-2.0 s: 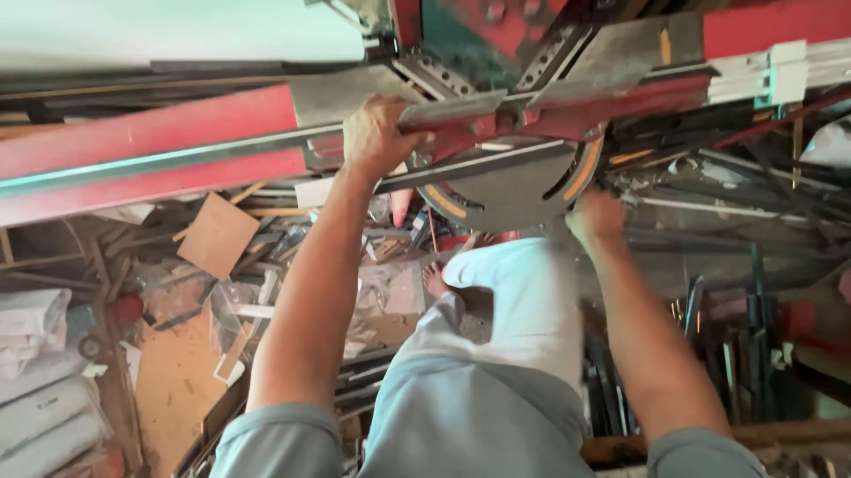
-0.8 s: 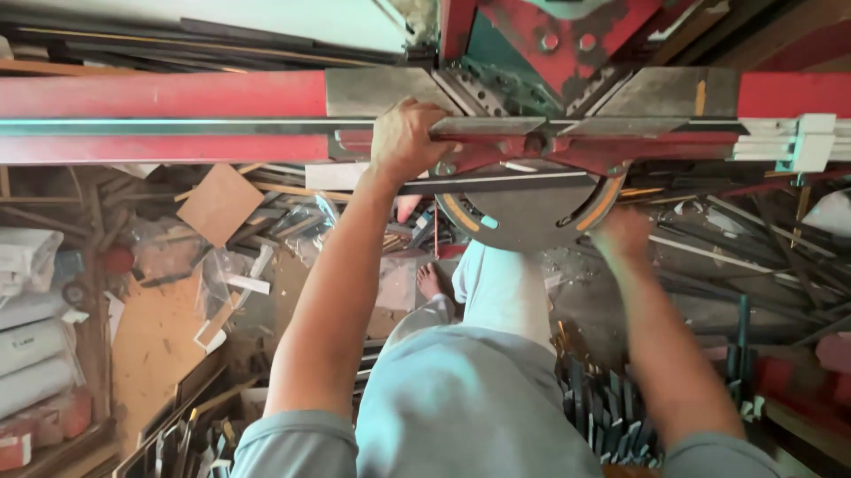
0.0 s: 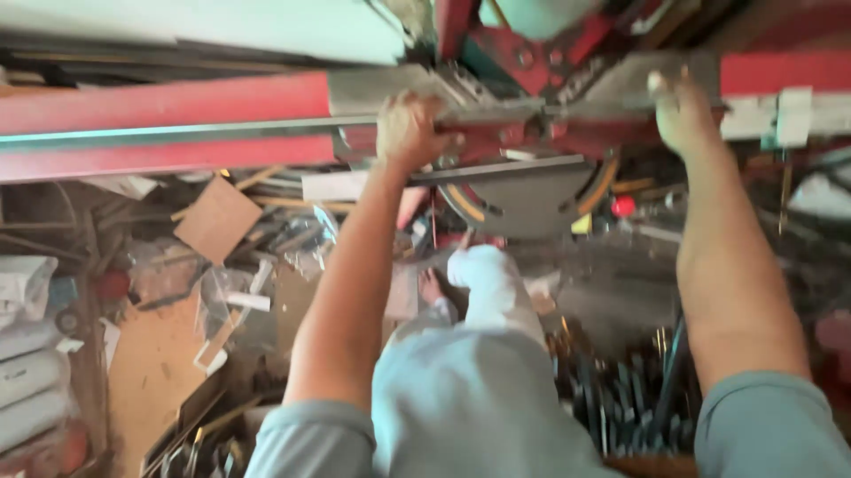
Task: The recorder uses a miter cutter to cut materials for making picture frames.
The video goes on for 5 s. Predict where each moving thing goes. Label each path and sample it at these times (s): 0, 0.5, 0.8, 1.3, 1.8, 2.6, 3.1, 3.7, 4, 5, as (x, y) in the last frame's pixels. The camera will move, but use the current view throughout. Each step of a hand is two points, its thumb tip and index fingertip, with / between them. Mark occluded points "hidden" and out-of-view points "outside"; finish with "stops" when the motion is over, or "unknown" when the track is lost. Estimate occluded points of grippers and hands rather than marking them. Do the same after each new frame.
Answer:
long black moulding strip: (253, 130) (253, 133) (254, 135) (257, 136) (300, 127) (310, 132) (332, 126) (322, 121) (319, 129) (257, 137)
lever with red ball knob: (622, 206) (622, 206) (622, 206) (622, 206) (622, 206) (622, 206) (614, 233) (618, 223) (613, 235) (627, 212)
short mitered black moulding piece: (652, 117) (567, 168) (512, 201) (509, 191) (507, 186) (508, 194) stops
right hand: (660, 93)/(665, 81) (551, 190)/(562, 188) (499, 193)/(519, 186) (502, 198)/(528, 161) (506, 195)/(531, 159) (639, 197)/(649, 190) (604, 206)/(601, 227) (608, 196)/(608, 218) (607, 205)/(602, 228) (656, 85)/(659, 81)

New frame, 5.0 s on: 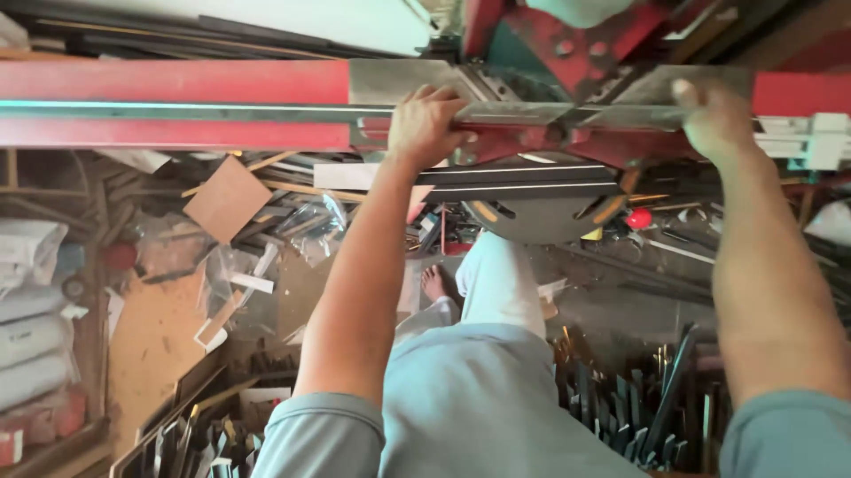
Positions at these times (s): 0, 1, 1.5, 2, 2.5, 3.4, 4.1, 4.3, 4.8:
long black moulding strip: (273, 112) (271, 109) (274, 117) (346, 113) (382, 112) (446, 110) (451, 115) (449, 109) (432, 113)
lever with red ball knob: (640, 218) (640, 218) (640, 218) (640, 218) (640, 218) (615, 245) (632, 235) (634, 228) (647, 218)
short mitered black moulding piece: (665, 121) (532, 222) (524, 211) stops
left hand: (474, 137)/(465, 107) (478, 135)/(474, 105) (451, 141)/(447, 117) (487, 137)/(477, 107) (468, 137)/(466, 106) (478, 132)/(480, 98) (477, 137)/(478, 107) (477, 130)/(478, 101) (479, 135)/(474, 106)
right hand: (685, 88)/(688, 85) (511, 199)/(536, 208) (532, 196)/(554, 180) (503, 229)/(536, 168) (505, 225)/(540, 167) (607, 217)/(607, 235) (621, 209)/(618, 226) (623, 203)/(622, 213) (636, 186)/(631, 201)

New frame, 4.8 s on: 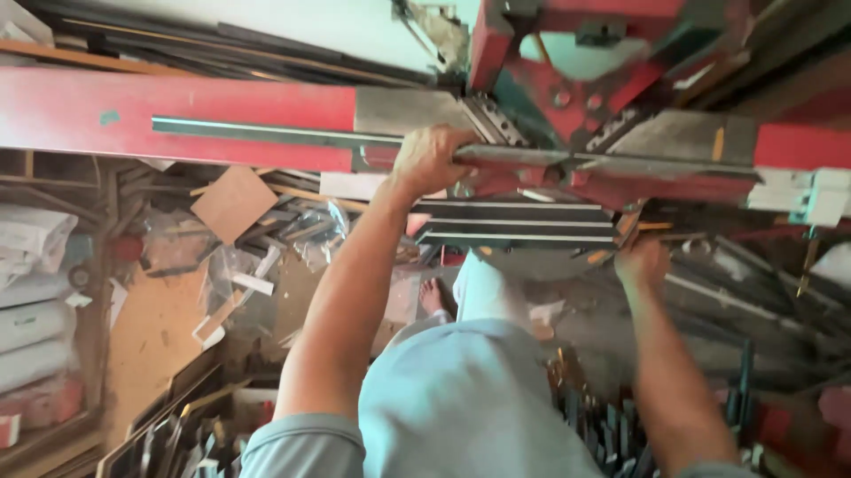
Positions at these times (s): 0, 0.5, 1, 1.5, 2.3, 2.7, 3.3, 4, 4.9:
long black moulding strip: (432, 146) (357, 139) (354, 141) (357, 141) (360, 146) (450, 150) (535, 157) (545, 161) (555, 161)
lever with red ball knob: (644, 256) (639, 258) (639, 258) (639, 258) (639, 258) (639, 258) (639, 258) (639, 258) (618, 283)
short mitered black moulding piece: hidden (681, 162) (740, 144) (515, 207) (517, 209) (517, 209) (520, 209) (510, 208) (510, 208)
left hand: (478, 170)/(474, 142) (478, 168)/(480, 137) (478, 172)/(478, 138) (480, 171)/(483, 135) (411, 168)/(397, 139) (450, 173)/(440, 140) (470, 175)/(476, 142) (484, 173)/(479, 143) (483, 175)/(482, 142)
right hand: (635, 223)/(630, 237) (705, 130)/(718, 129) (733, 159)/(724, 167) (523, 187)/(540, 191) (499, 258)/(531, 212) (501, 257)/(535, 212) (503, 256)/(536, 211) (532, 255)/(574, 221) (613, 254)/(608, 274)

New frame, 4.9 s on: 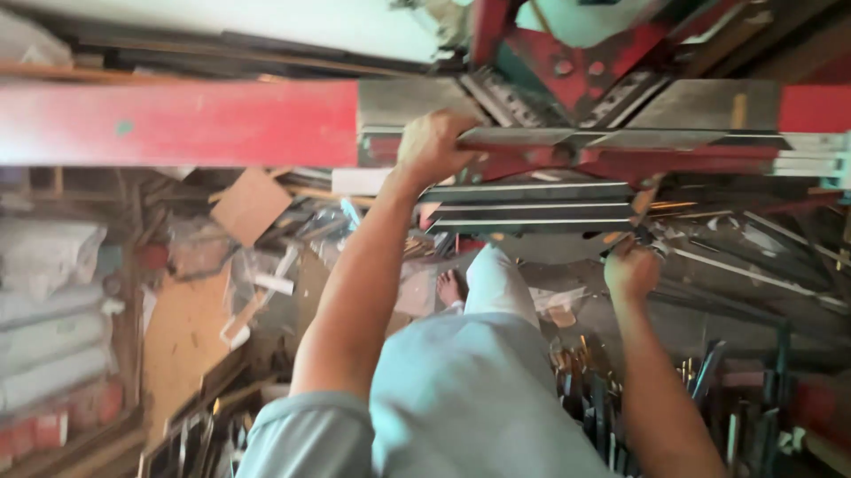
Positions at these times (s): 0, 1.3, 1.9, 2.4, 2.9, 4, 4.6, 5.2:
long black moulding strip: (558, 138) (489, 136) (462, 129) (453, 125) (401, 118) outside outside outside
lever with red ball knob: (633, 263) (657, 231) (647, 238) (647, 238) (647, 238) hidden hidden hidden
short mitered black moulding piece: hidden hidden (689, 130) (587, 205) (512, 187) (485, 236) (493, 229) hidden
left hand: (485, 157)/(481, 124) (479, 164)/(476, 124) (482, 155)/(479, 117) (484, 154)/(478, 115) (459, 149)/(422, 99) outside outside outside
right hand: (627, 234)/(622, 255) (641, 203)/(654, 192) (702, 99)/(722, 106) (653, 175)/(663, 186) (499, 198)/(510, 181) (516, 267)/(515, 218) (519, 259)/(530, 214) unknown

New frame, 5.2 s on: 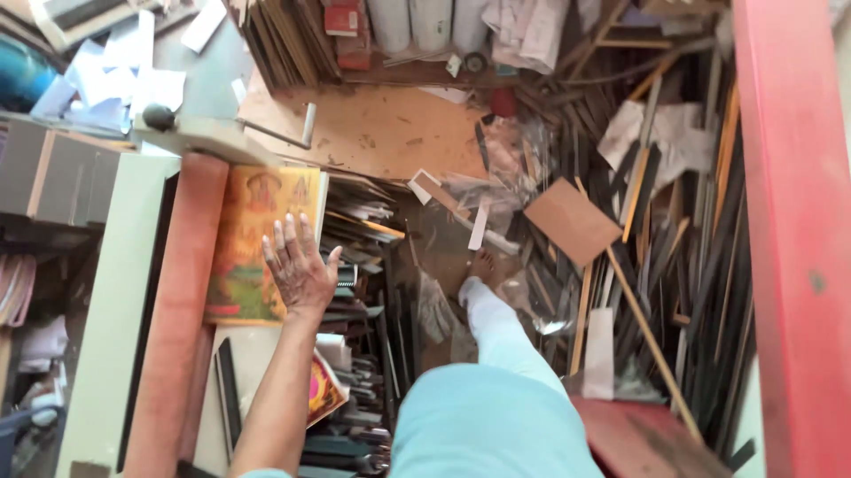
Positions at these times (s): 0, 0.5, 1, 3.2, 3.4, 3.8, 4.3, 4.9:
left hand: (340, 251)/(300, 218) (324, 212)/(294, 182) (311, 222)/(289, 199) outside outside outside outside outside

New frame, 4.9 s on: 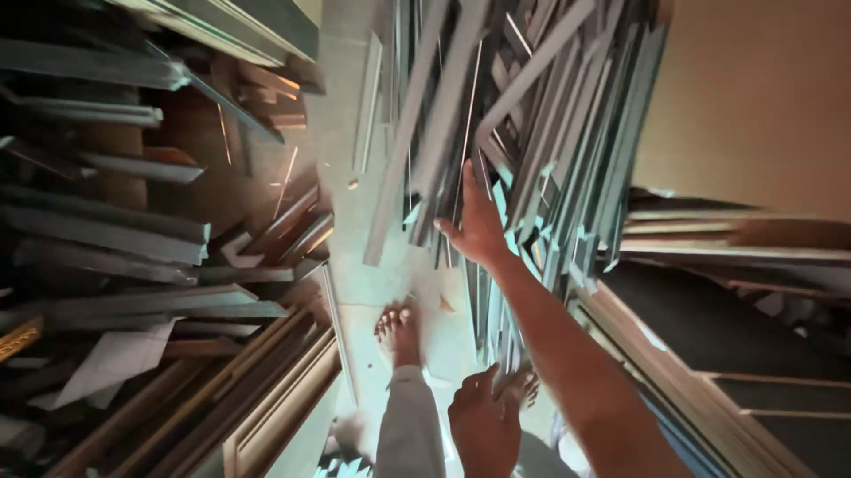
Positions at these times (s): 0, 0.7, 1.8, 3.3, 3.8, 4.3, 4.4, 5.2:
bundle of dark moulding strips: (532, 159) (573, 148) (535, 150) outside hidden hidden hidden outside
left hand: (513, 393)/(495, 364) (517, 391)/(502, 365) (544, 131)/(497, 117) unknown
right hand: (438, 223)/(474, 161) (559, 164)/(637, 154) (533, 164)/(600, 136) unknown

